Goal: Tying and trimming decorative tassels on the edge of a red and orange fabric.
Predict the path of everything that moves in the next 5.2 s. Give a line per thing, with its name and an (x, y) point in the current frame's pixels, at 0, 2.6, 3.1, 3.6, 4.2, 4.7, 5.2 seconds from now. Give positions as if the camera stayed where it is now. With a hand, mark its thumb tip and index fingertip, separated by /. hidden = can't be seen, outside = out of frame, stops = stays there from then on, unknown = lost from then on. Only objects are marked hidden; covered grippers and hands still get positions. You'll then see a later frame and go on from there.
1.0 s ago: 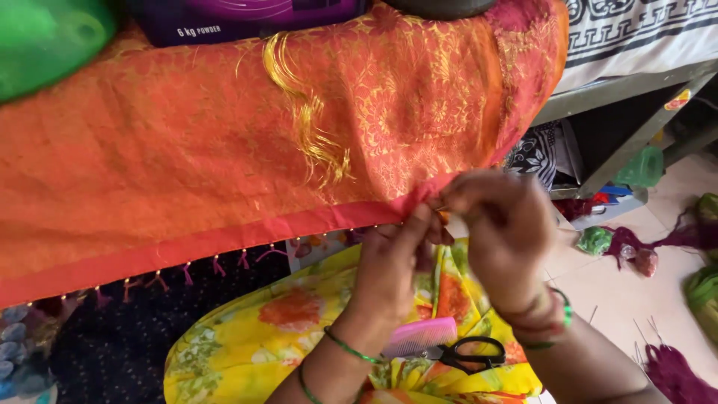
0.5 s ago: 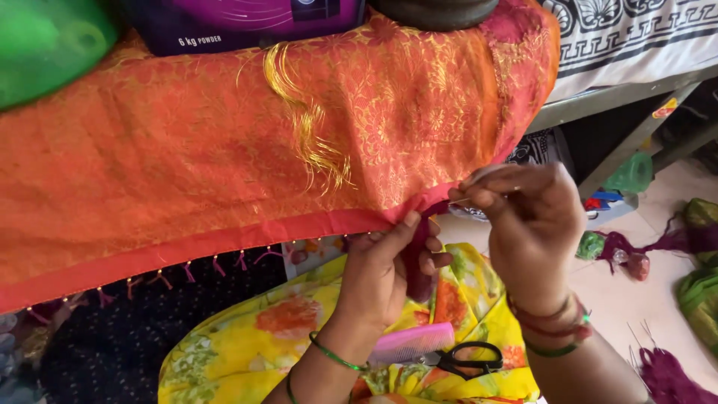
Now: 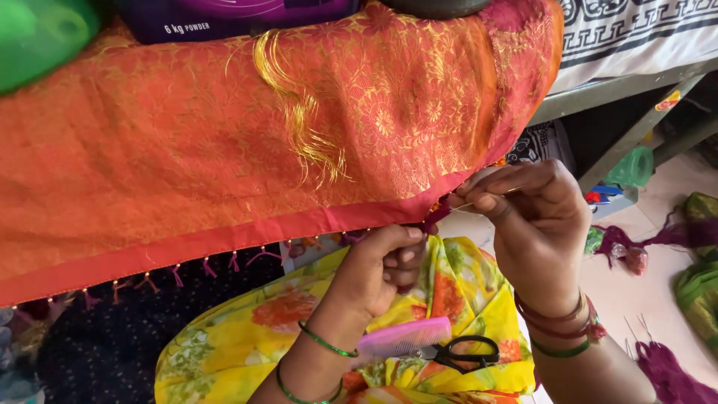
maroon thread bundle: (433, 218) (542, 255) (545, 248) (528, 266) (380, 273) (369, 259) (392, 270)
left hand: (409, 231)/(404, 247) (415, 247)/(413, 251) (407, 220)/(408, 196) (401, 237)/(402, 227) (375, 243)/(389, 248) (354, 243)/(360, 238) (377, 230)/(383, 227)

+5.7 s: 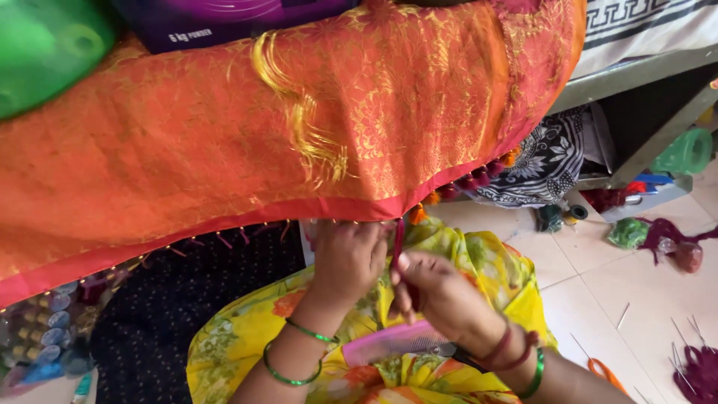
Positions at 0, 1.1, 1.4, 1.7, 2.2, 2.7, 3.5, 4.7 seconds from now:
maroon thread bundle: (399, 252) (413, 247) (398, 247) (399, 245) (393, 235) (396, 246) (392, 247) (395, 241)
pink comb: (398, 341) (398, 341) (399, 338) (408, 339) (456, 260) (458, 257) (460, 280) (413, 339)
left hand: (386, 231)/(387, 220) (395, 222)/(403, 216) (399, 213)/(407, 210) (401, 211)/(416, 217) (397, 213)/(411, 222) (401, 211)/(412, 223) (395, 212)/(406, 223) (394, 223)/(404, 226)
right hand: (406, 256)/(400, 278) (418, 251)/(421, 243) (411, 345)/(405, 328) (427, 343)/(410, 328) (476, 251)/(442, 262) (469, 239)/(442, 234) (478, 269)/(455, 269) (434, 341)/(415, 320)

